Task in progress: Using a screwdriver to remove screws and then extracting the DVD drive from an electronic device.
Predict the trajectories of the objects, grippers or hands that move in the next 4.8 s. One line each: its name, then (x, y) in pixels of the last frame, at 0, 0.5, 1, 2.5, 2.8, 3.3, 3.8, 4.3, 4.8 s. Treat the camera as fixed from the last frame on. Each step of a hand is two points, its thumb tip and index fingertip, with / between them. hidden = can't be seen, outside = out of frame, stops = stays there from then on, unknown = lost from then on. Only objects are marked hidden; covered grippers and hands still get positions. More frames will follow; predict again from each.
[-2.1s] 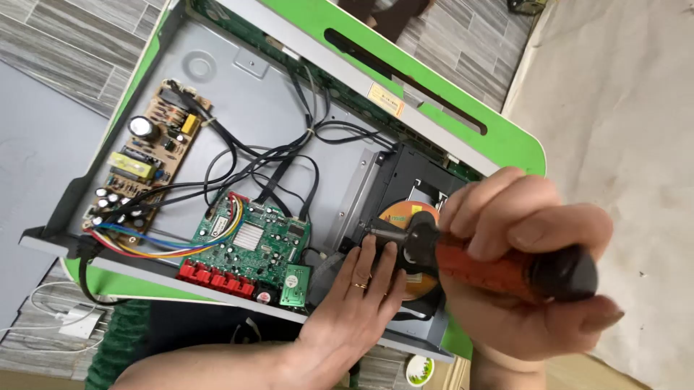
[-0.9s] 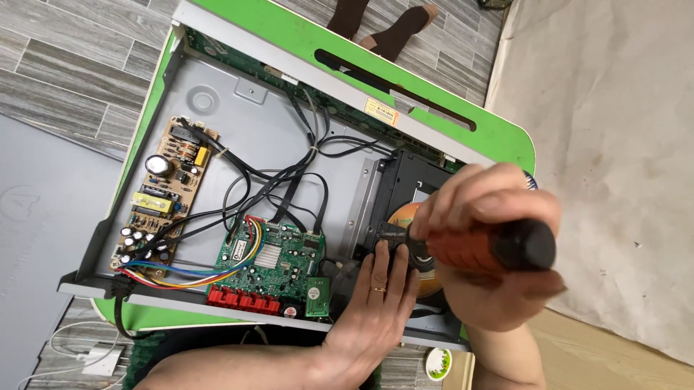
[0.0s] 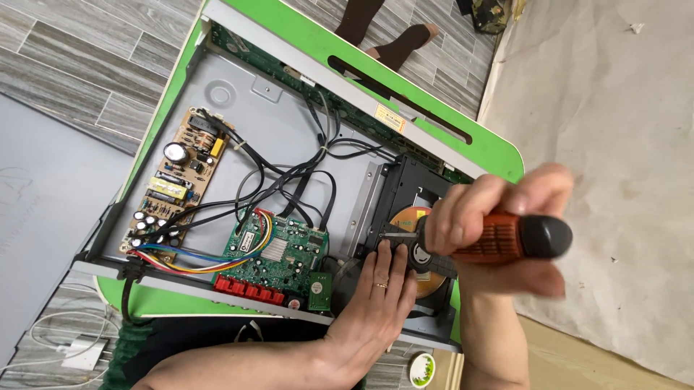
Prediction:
orange and black screwdriver: (483, 236) (502, 225) (469, 216) (454, 172) (452, 154) (471, 211) (466, 217) (475, 276) (470, 267)
left hand: (405, 302)/(411, 268) (403, 304)/(416, 270) (405, 304)/(414, 268) (409, 306)/(415, 263) (410, 305)/(414, 262) (405, 304)/(411, 261) (403, 304)/(413, 264) (373, 299)/(374, 279) (355, 316)/(388, 292)
right hand: (560, 292)/(517, 213) (618, 248)/(534, 201) (579, 230)/(505, 180) (550, 148)/(474, 142) (527, 109)/(467, 120) (585, 223)/(501, 193) (578, 244)/(479, 208) (446, 294)/(462, 235) (443, 274)/(449, 237)

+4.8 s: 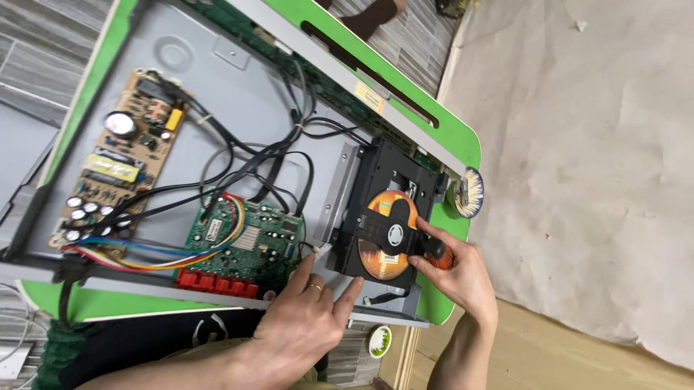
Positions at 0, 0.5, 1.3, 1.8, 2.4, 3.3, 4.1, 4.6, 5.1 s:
orange and black screwdriver: (436, 251) (444, 256) (476, 260) (610, 296) (482, 234) (443, 236) (465, 257) (564, 302) (536, 270)
gray metal bracket strip: hidden hidden hidden (472, 247) (472, 247) (432, 221) (428, 253) stops
left hand: (326, 304)/(359, 279) (332, 308)/(364, 279) (355, 296)/(400, 239) (377, 283)/(424, 251) (371, 295)/(429, 255) (390, 274)/(419, 256) (376, 272)/(406, 251) (352, 279)/(422, 254) (382, 282)/(408, 253)
right hand: (411, 259)/(417, 222) (417, 261)/(425, 232) (451, 258)/(457, 237) (641, 306)/(606, 278) (465, 239)/(476, 234) (434, 243)/(443, 235) (453, 268)/(467, 269) (632, 326)/(602, 293) (598, 287)/(570, 259)

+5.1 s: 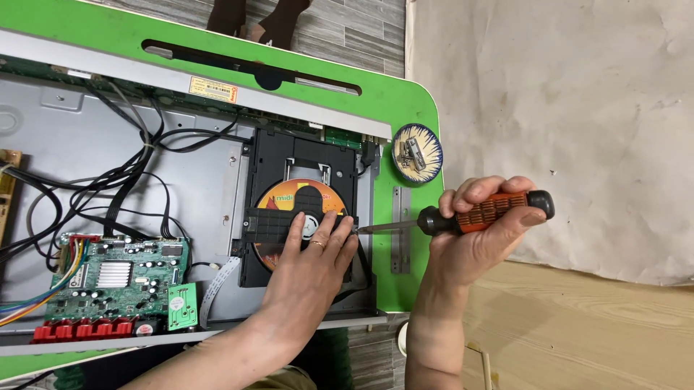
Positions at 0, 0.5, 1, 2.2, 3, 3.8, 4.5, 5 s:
orange and black screwdriver: (466, 216) (455, 224) (444, 232) (432, 234) (527, 286) (509, 285) (500, 208) (462, 203)
left hand: (334, 274)/(355, 235) (333, 271)/(358, 232) (337, 267)/(356, 230) (342, 261)/(355, 230) (359, 247)/(372, 217) (366, 239)/(386, 214) (377, 306)/(361, 230) (365, 335)/(351, 230)
right hand: (541, 216)/(508, 190) (528, 247)/(498, 200) (514, 258)/(491, 213) (482, 260)/(471, 230) (590, 296)/(553, 276) (566, 302)/(529, 280) (579, 217)/(536, 182) (551, 205)/(510, 173)

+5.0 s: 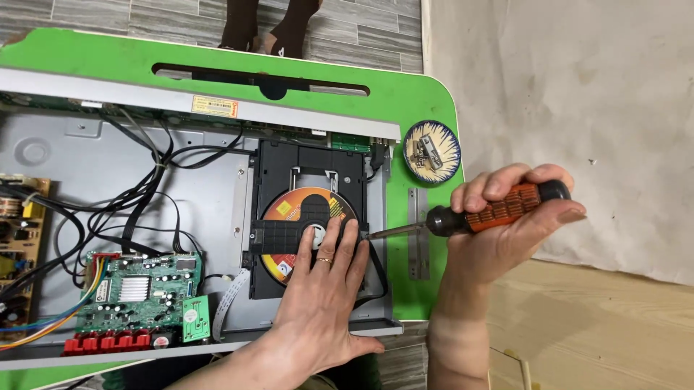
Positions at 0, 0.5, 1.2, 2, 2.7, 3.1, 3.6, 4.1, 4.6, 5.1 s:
orange and black screwdriver: (477, 214) (450, 238) (432, 254) (432, 259) (432, 260) (451, 249) (453, 237) (456, 236) (453, 235) (457, 229)
left hand: (386, 351)/(366, 242) (381, 342)/(365, 244) (379, 341)/(363, 240) (378, 338)/(362, 238) (351, 308)/(349, 244) (421, 271)/(441, 260) (432, 272)/(448, 233) (434, 269)/(448, 232) (434, 269)/(434, 232) (439, 266)/(444, 229)
right hand: (581, 216)/(532, 179) (534, 266)/(509, 214) (531, 289)/(467, 237) (497, 291)/(523, 276) (454, 294)/(501, 240) (470, 274)/(524, 236) (474, 253)/(487, 215) (490, 262)/(487, 211) (472, 263)/(481, 220) (482, 246)/(506, 208)

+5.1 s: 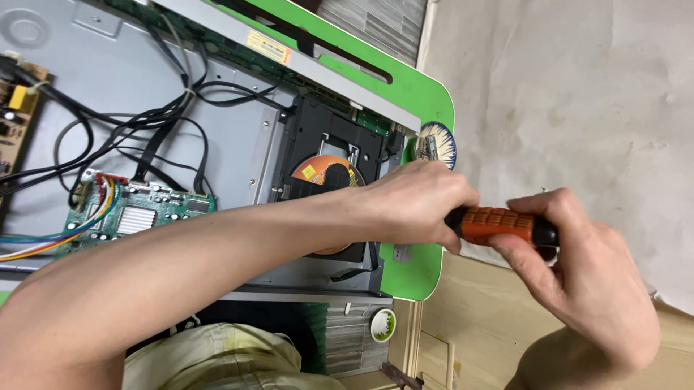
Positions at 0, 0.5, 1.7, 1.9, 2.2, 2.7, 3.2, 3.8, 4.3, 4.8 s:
orange and black screwdriver: (477, 223) (483, 230) (274, 134) (286, 126) (302, 126) (292, 143) (304, 149) (271, 167) (275, 149) (267, 149)
left hand: (456, 252)/(461, 222) (418, 231)/(423, 184) (282, 291)/(297, 254) (275, 291)/(290, 249) (270, 285)/(288, 248) (267, 281)/(287, 246) (261, 282)/(285, 246) (269, 284)/(282, 247) (280, 288)/(289, 250) (279, 278)/(297, 250)
right hand: (501, 240)/(523, 213) (508, 259)/(501, 237) (308, 81)/(333, 82) (319, 67)/(344, 75) (347, 69)/(359, 78) (328, 127)/(364, 107) (319, 156)/(355, 110) (312, 190)/(292, 158) (316, 157)/(310, 130) (292, 139)/(310, 117)

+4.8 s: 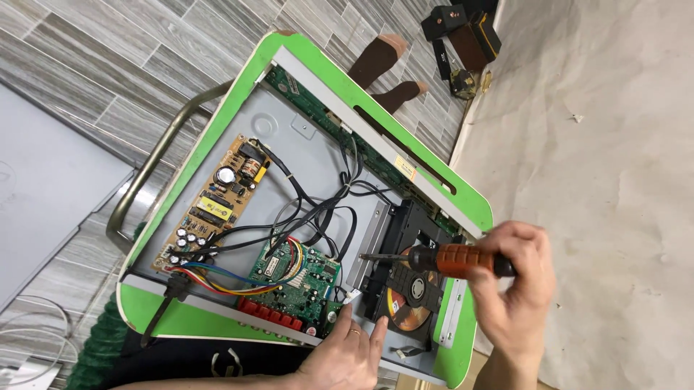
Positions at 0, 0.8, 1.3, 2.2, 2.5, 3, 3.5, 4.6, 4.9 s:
orange and black screwdriver: (447, 260) (445, 261) (446, 255) (447, 251) (449, 254) (447, 254) (450, 246) (455, 254) (457, 253)
left hand: (368, 342)/(384, 320) (368, 343)/(383, 320) (369, 341)/(384, 320) (375, 349)/(383, 328) (375, 355)/(383, 332) (370, 352)/(387, 328) (370, 350)/(384, 326) (377, 351)/(385, 328) (378, 353)/(384, 327)
right hand: (473, 261)/(482, 249) (471, 272)/(479, 239) (456, 262)/(484, 237) (463, 262)/(489, 231) (458, 272)/(481, 225) (457, 250)/(480, 231) (463, 256)/(503, 222) (469, 260)/(489, 233) (483, 264)/(499, 237)

